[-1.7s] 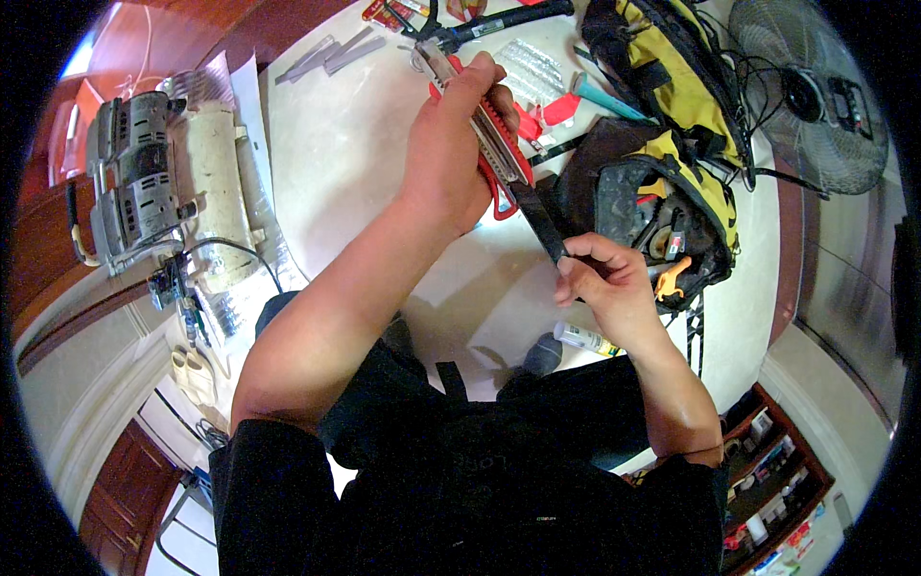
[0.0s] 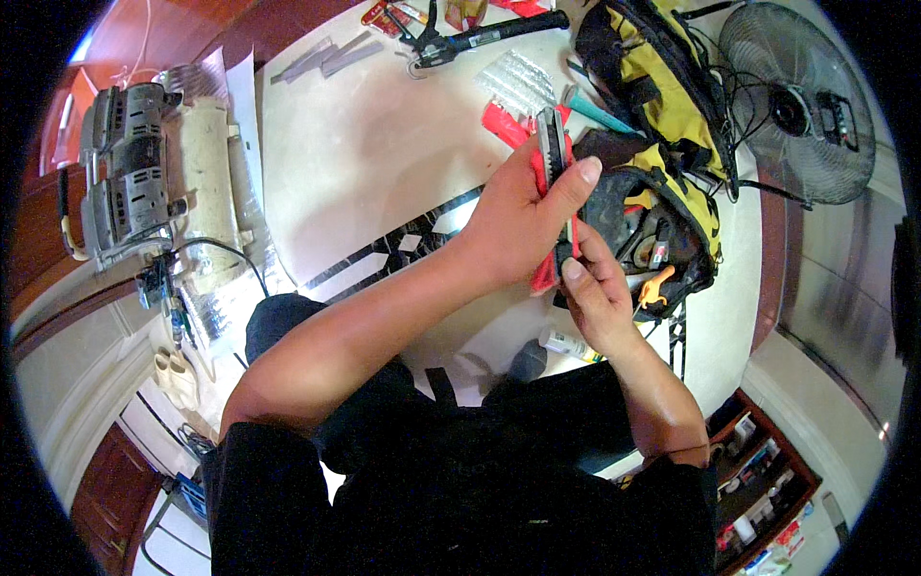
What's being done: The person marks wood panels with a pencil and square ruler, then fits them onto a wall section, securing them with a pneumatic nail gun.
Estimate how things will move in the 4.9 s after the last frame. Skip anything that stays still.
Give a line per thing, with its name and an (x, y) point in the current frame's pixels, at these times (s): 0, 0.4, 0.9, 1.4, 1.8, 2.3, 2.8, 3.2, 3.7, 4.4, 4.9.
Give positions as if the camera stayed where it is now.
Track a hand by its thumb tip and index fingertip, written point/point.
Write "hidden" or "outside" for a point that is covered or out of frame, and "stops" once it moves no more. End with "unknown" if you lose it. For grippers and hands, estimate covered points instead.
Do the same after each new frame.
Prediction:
red utility knife: (554, 194) (575, 212) (603, 207) (578, 212) (554, 252) (547, 254) (546, 249) (542, 250) (553, 239) (544, 246) (539, 254)
dark snap-off blade: (554, 158) (583, 169) (603, 128) (544, 143) (522, 210) (514, 207) (509, 200) (507, 203) (526, 196) (507, 204) (501, 212)
short red pencil: hidden hidden (535, 168) (533, 187) (531, 200) (528, 216) (529, 214) (523, 217) (499, 219) hidden hidden
left hand: (591, 162)/(580, 169) (606, 208)/(581, 207) (542, 174)/(543, 168) (518, 195)/(512, 192) (516, 223)/(502, 230) (526, 231)/(507, 249) (524, 228)/(506, 238) (517, 226)/(489, 245) (506, 225)/(491, 239) (515, 227)/(501, 231) (514, 230)/(499, 258)
right hand: (566, 261)/(550, 216) (575, 264)/(563, 222) (608, 212)/(592, 206) (569, 222)/(570, 213) (537, 252)/(557, 219) (532, 256)/(545, 245) (531, 252)/(546, 244) (530, 252)/(543, 243) (542, 243)/(553, 232) (531, 249)/(544, 235) (524, 260)/(534, 242)

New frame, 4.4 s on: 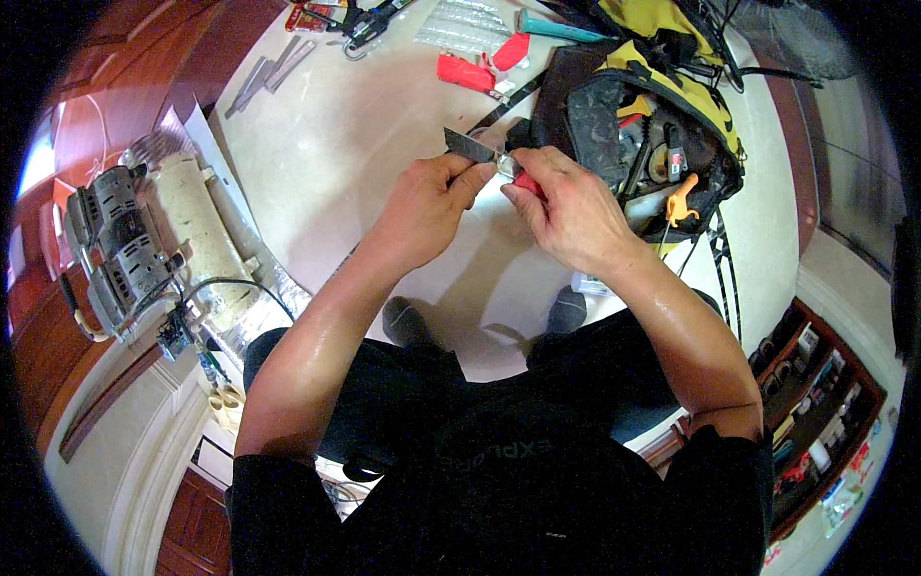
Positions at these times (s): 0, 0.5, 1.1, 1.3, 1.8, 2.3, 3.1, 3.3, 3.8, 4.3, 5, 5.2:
red utility knife: (527, 183) (524, 193) (524, 189) (524, 189) (524, 193) (549, 164) (541, 181) (528, 194) (537, 186) (531, 199) (537, 180) (542, 182)
dark snap-off blade: (471, 148) (467, 160) (469, 154) (467, 153) (468, 156) (502, 117) (485, 140) (465, 159) (478, 144) (467, 161) (487, 134) (489, 136)
left hand: (486, 171)/(478, 180) (485, 175)/(483, 209) (484, 168)/(476, 198) (487, 172)/(480, 201) (477, 177)/(474, 203) (493, 161)/(497, 174) (486, 174)/(496, 155) (485, 176)/(494, 167) (497, 165)/(489, 181) (486, 184)/(493, 192) (487, 185)/(505, 175) (495, 173)/(508, 188)
right hand: (512, 191)/(524, 171) (507, 205)/(515, 182) (510, 199)/(517, 174) (507, 201)/(517, 178) (511, 202)/(520, 175) (531, 168)/(540, 145) (524, 190)/(531, 159) (510, 209)/(517, 178) (519, 189)/(531, 164) (511, 211)/(518, 181) (520, 188)/(532, 163) (525, 191)/(531, 160)

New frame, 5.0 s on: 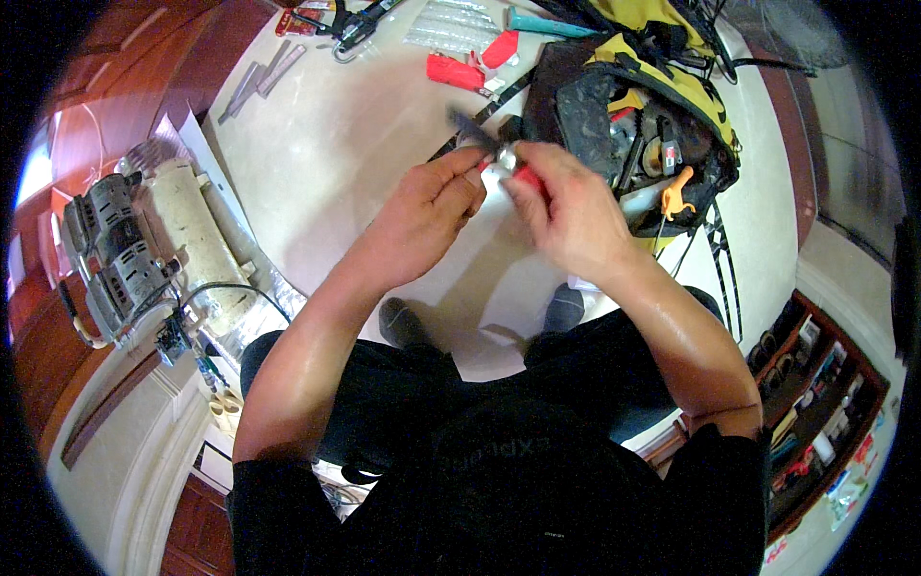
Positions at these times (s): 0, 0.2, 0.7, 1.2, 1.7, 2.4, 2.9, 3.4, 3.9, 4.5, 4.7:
red utility knife: (525, 176) (530, 178) (524, 187) (521, 192) (518, 188) (514, 193) (517, 193) (515, 191) (513, 197) (532, 168) (518, 200)
dark snap-off blade: (473, 131) (475, 134) (465, 144) (462, 152) (460, 151) (453, 158) (457, 158) (455, 157) (455, 163) (490, 130) (460, 164)
left hand: (474, 183)/(493, 173) (481, 170)/(495, 185) (481, 175)/(496, 188) (466, 173)/(486, 169) (464, 172)/(467, 194) (465, 182)/(477, 167) (474, 178)/(486, 184) (471, 174)/(492, 159) (472, 175)/(482, 198) (475, 174)/(485, 197) (475, 176)/(487, 193)
right hand: (508, 184)/(520, 159) (512, 188)/(518, 156) (506, 194)/(518, 173) (501, 203)/(508, 178) (500, 195)/(510, 172) (499, 205)/(502, 178) (499, 199)/(507, 177) (498, 202)/(507, 179) (497, 204)/(504, 184) (520, 174)/(530, 162) (505, 203)/(508, 179)

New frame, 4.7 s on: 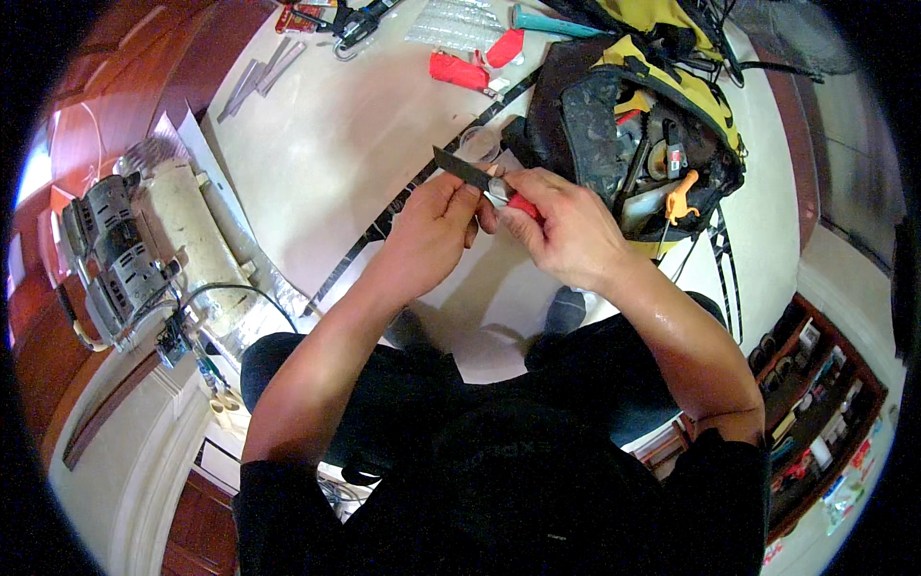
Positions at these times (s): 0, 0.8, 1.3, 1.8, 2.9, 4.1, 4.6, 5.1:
red utility knife: (521, 206) (545, 178) (553, 164) (525, 192) (554, 170) (618, 143) (603, 152) (535, 227)
dark snap-off blade: (462, 168) (492, 133) (508, 121) (470, 153) (504, 123) (604, 115) (574, 111) hidden
short red pencil: (482, 180) (479, 179) (483, 184) (483, 179) (483, 180) (364, 99) (239, 48) (267, 215)
left hand: (478, 181)/(490, 197) (473, 188)/(492, 175) (480, 191)/(502, 177) (477, 186)/(496, 180) (477, 173)/(502, 176) (363, 109)/(363, 88) (254, 139)/(246, 132) (261, 214)/(273, 220)
right hand: (507, 209)/(511, 184) (519, 187)/(526, 164) (536, 169)/(543, 156) (514, 196)/(515, 164) (535, 173)/(545, 154) (588, 144)/(605, 117) (581, 154)/(591, 120) (517, 237)/(532, 210)

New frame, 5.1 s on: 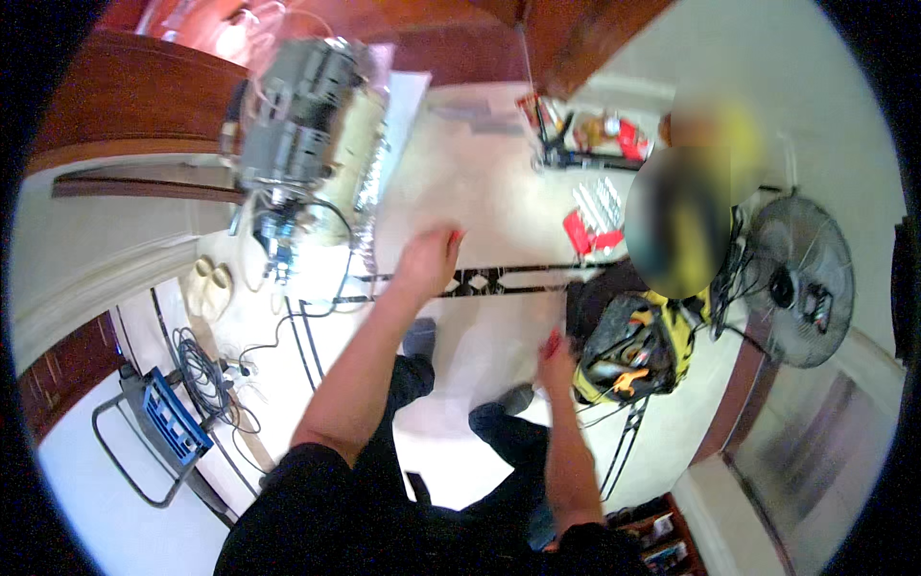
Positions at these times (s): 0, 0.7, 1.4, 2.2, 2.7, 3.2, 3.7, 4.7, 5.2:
red utility knife: (553, 344) (644, 484) hidden hidden hidden hidden hidden outside outside
short red pencil: (456, 236) (337, 285) (238, 333) (114, 63) hidden hidden hidden hidden hidden
left hand: (458, 235)/(452, 238) (346, 466)/(352, 457) (243, 338)/(257, 342) unknown
right hand: (541, 342)/(557, 335) (620, 458)/(636, 441) unknown

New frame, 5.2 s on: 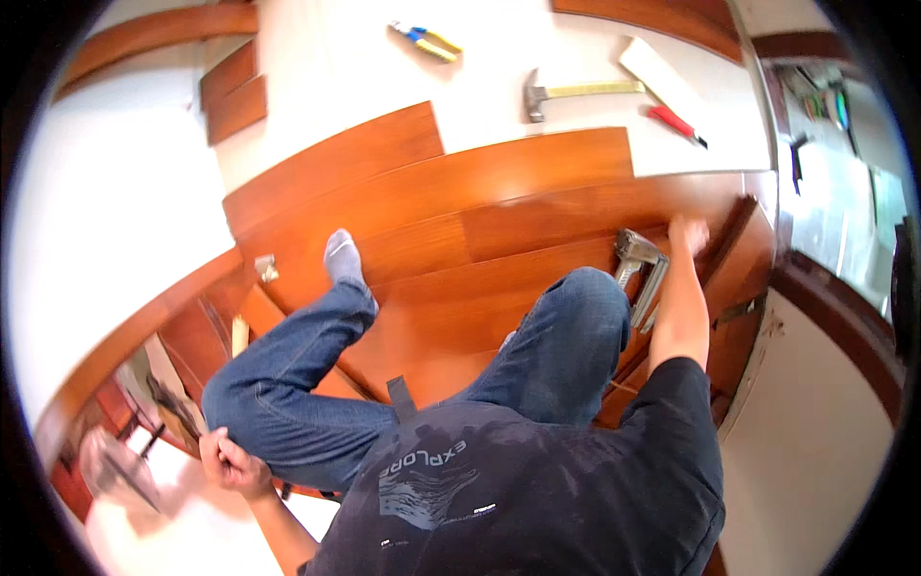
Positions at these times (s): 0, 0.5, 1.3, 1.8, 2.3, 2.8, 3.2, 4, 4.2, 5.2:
short red pencil: hidden hidden (237, 453) (256, 240) (298, 221) (292, 192) (296, 165) (338, 119) (339, 112) (341, 112)
metal square ruler: (655, 282) (669, 272) (645, 115) (251, 250) (279, 193) (281, 173) (289, 189) (310, 182) (306, 188) (310, 192)
left hand: (220, 444)/(220, 435) (252, 456)/(252, 452) (236, 427)/(232, 423) (266, 244)/(248, 224) (306, 223)/(296, 225) (295, 193)/(292, 192) (296, 165)/(298, 163) (326, 163)/(320, 151) (318, 157)/(315, 142) (329, 154)/(314, 143)
right hand: (673, 212)/(685, 216) (681, 240)/(695, 241) (698, 169)/(689, 147) (308, 236)/(320, 224) (307, 175)/(314, 157) (323, 139)/(322, 127) (320, 144)/(317, 124) (331, 139)/(334, 123) (334, 129)/(337, 125) (334, 125)/(338, 123)

